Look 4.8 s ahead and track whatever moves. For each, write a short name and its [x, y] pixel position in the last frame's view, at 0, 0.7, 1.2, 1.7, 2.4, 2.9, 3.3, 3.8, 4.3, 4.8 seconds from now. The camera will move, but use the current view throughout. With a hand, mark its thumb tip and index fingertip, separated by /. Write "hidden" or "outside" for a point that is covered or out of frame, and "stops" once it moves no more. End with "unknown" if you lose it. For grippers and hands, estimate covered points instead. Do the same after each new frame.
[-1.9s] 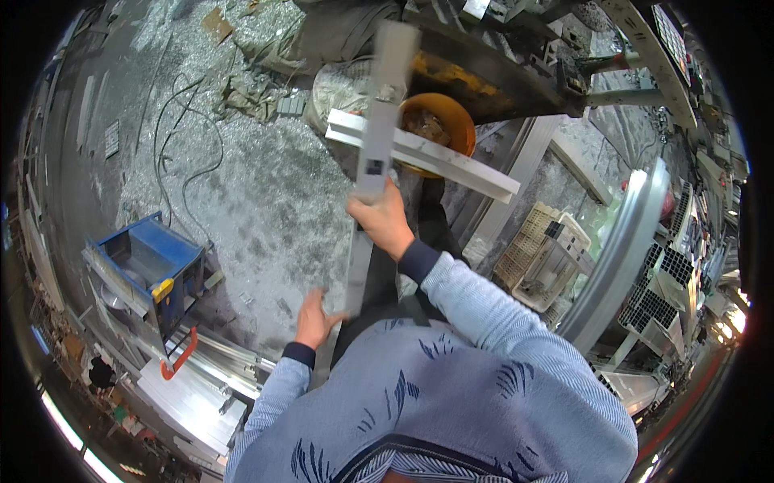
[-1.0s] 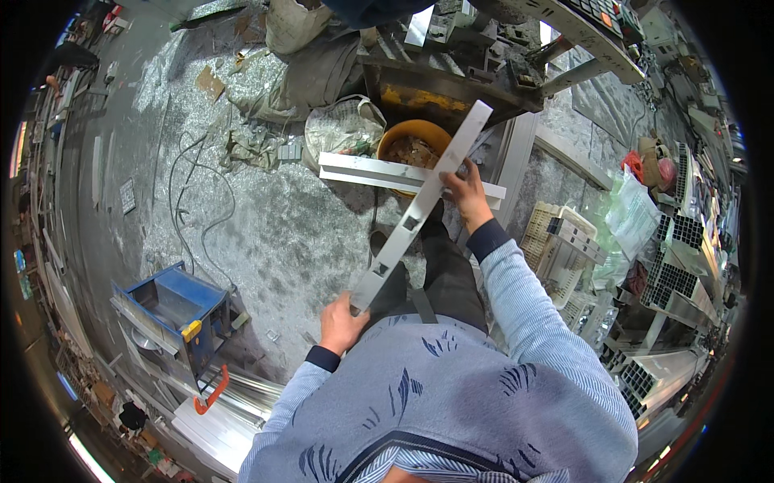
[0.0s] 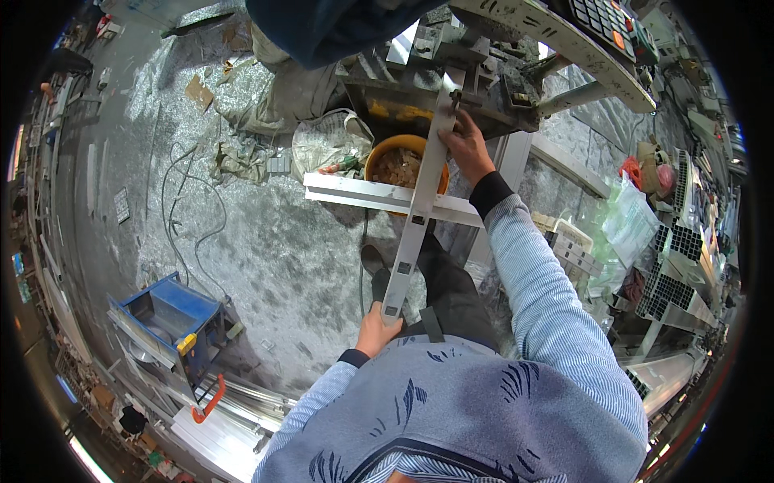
aluminum tube with square holes: [423, 198] [422, 195] [424, 200] [421, 201] [426, 200] [428, 196] [440, 174] [442, 136] stops
left hand: [401, 320]/[384, 310] [394, 327]/[378, 317] [397, 328]/[381, 317] [396, 334]/[382, 321] [397, 340]/[380, 326] [401, 336]/[383, 325] [421, 301]/[401, 293] [440, 233]/[422, 222] [431, 237]/[422, 231] [432, 230]/[427, 225]
right hand: [439, 132]/[442, 110] [438, 134]/[437, 114] [441, 138]/[440, 118] [437, 138]/[436, 119] [441, 140]/[442, 120] [448, 129]/[449, 115] [456, 168]/[464, 149] [464, 192]/[463, 179] [519, 126]/[525, 108] [521, 124]/[524, 98]

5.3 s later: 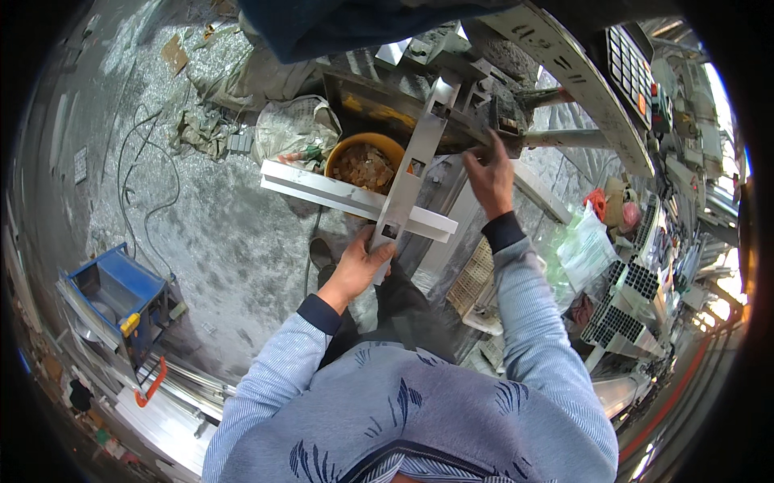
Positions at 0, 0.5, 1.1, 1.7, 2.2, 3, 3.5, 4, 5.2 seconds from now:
aluminum tube with square holes: [424, 144] [426, 143] [413, 143] [406, 138] [399, 160] [393, 172] [375, 166] [368, 173] [389, 178]
left hand: [395, 246]/[388, 233] [398, 245]/[392, 231] [397, 239]/[388, 229] [388, 234]/[381, 228] [369, 271]/[363, 262] [367, 288]/[360, 282] [357, 289]/[348, 287] [353, 289]/[344, 287] [367, 284]/[359, 282]
right hand: [468, 153]/[485, 127] [421, 123]/[414, 124] [404, 124]/[403, 129] [393, 121]/[394, 122] [379, 162]/[378, 162] [375, 175]/[373, 172] [478, 135]/[501, 120] [484, 139]/[499, 114] [391, 126]/[393, 121]

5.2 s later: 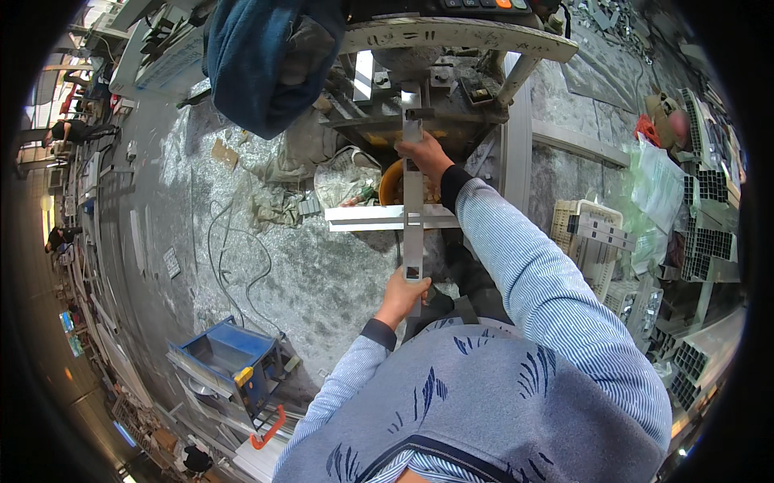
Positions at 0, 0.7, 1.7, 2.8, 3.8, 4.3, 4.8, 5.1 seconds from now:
aluminum tube with square holes: [414, 185] [414, 179] [406, 207] [512, 289] [587, 244] stops
left hand: [429, 279]/[423, 280] [430, 281]/[421, 280] [433, 284]/[427, 281] [400, 315]/[395, 303] [396, 333]/[389, 322] [408, 334]/[398, 325] [413, 341]/[402, 335] [419, 338]/[412, 334]
right hand: [397, 144]/[400, 140] [395, 147]/[401, 142] [400, 150]/[402, 151] [493, 276]/[494, 270] [562, 249]/[564, 250] [567, 247]/[566, 246] [493, 218]/[499, 215] [496, 213]/[496, 211]

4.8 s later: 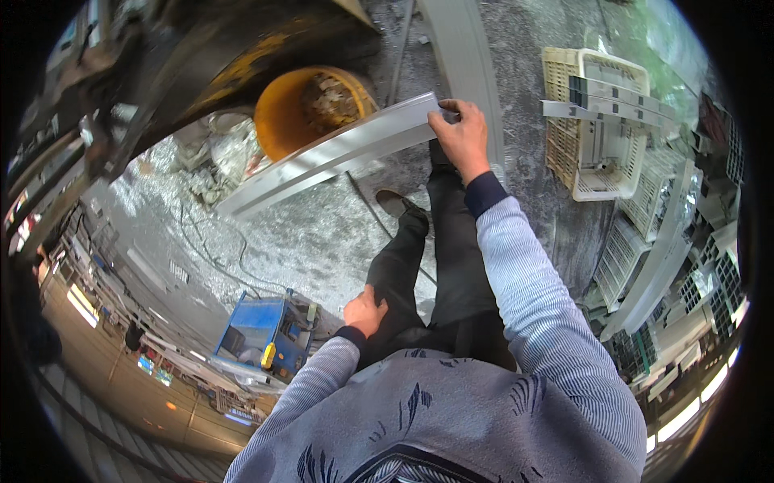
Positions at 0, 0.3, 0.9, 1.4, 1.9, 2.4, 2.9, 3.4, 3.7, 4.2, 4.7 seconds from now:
plain aluminum tube: [327, 145] [330, 145] [309, 127] [298, 260] [330, 245] [221, 269] [302, 139] [340, 176] [325, 161] [321, 155] [304, 168]
left hand: [384, 302]/[370, 296] [389, 298]/[380, 293] [339, 281]/[333, 276] [272, 290]/[246, 284] [283, 316]/[262, 311] [181, 386]/[167, 387] [333, 327]/[292, 311] [374, 335]/[362, 323] [382, 314]/[364, 307] [384, 317]/[367, 313] [351, 342]/[316, 326]
right hand: [433, 117]/[445, 105] [431, 113]/[435, 104] [426, 108]/[439, 98] [556, 306]/[553, 261] [441, 392]/[441, 349] [277, 331]/[228, 313] [263, 299]/[256, 274] [263, 198]/[262, 176] [216, 166]/[222, 144] [196, 125]/[190, 103] [200, 167]/[186, 111]

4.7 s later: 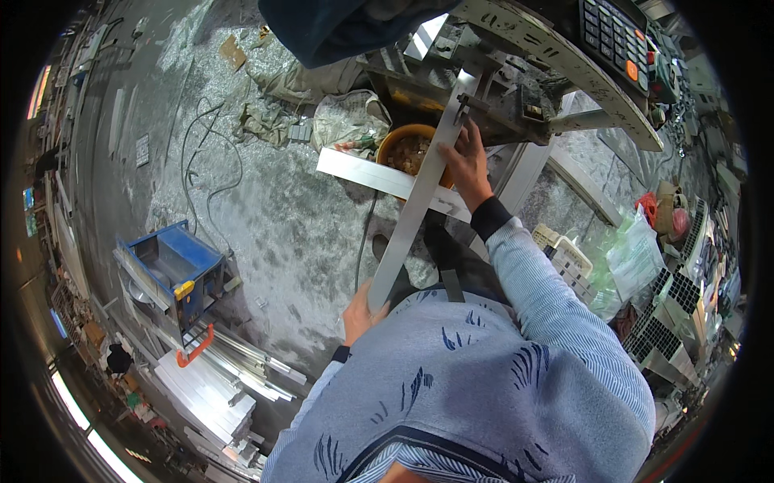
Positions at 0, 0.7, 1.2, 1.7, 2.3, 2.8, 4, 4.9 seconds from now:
plain aluminum tube: [426, 187] [451, 115] [447, 115] [450, 113] [455, 111] [461, 100] [463, 100] [460, 109]
left hand: [390, 302]/[371, 277] [442, 174]/[426, 156] [437, 187]/[414, 157] [433, 190]/[416, 164] [437, 189]/[418, 168] [449, 179]/[429, 154] [456, 178]/[445, 172] [455, 183]/[445, 175]
right hand: [440, 145]/[455, 117] [501, 194]/[503, 181] [521, 154]/[525, 140] [529, 134]/[533, 108] [483, 138]/[495, 115] [438, 118]/[433, 117] [440, 115]/[439, 120] [440, 123]/[437, 128]

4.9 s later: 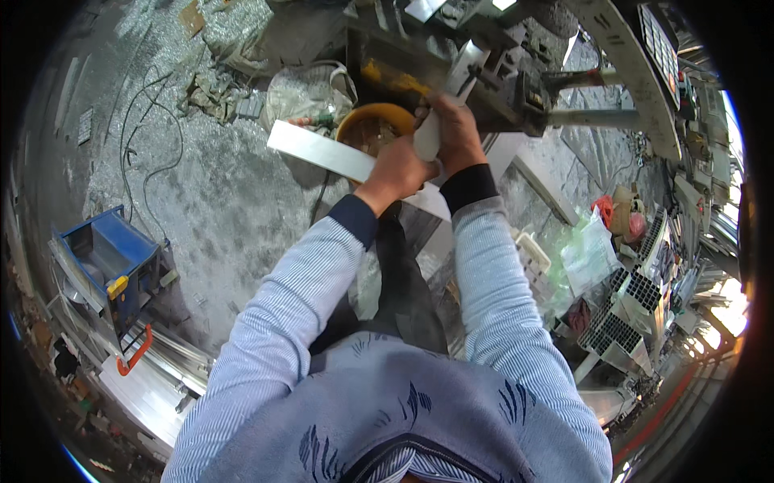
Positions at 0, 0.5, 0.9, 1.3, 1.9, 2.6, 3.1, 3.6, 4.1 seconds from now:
plain aluminum tube: [456, 85] [440, 120] [442, 110] [440, 111] [443, 111] [437, 148] [454, 116] [456, 114] [448, 140]
left hand: [440, 167]/[426, 158] [398, 234]/[386, 213] [404, 219]/[392, 206] [404, 219]/[395, 207] [409, 218]/[397, 203] [416, 217]/[412, 204] [438, 183]/[428, 187] [443, 185]/[429, 184] [419, 205]/[413, 198]
right hand: [431, 97]/[425, 103] [396, 159]/[393, 157] [414, 145]/[411, 139] [525, 119]/[542, 99] [527, 124]/[536, 99] [451, 115]/[439, 99] [462, 94]/[455, 80] [463, 82]/[457, 78] [467, 110]/[455, 85]

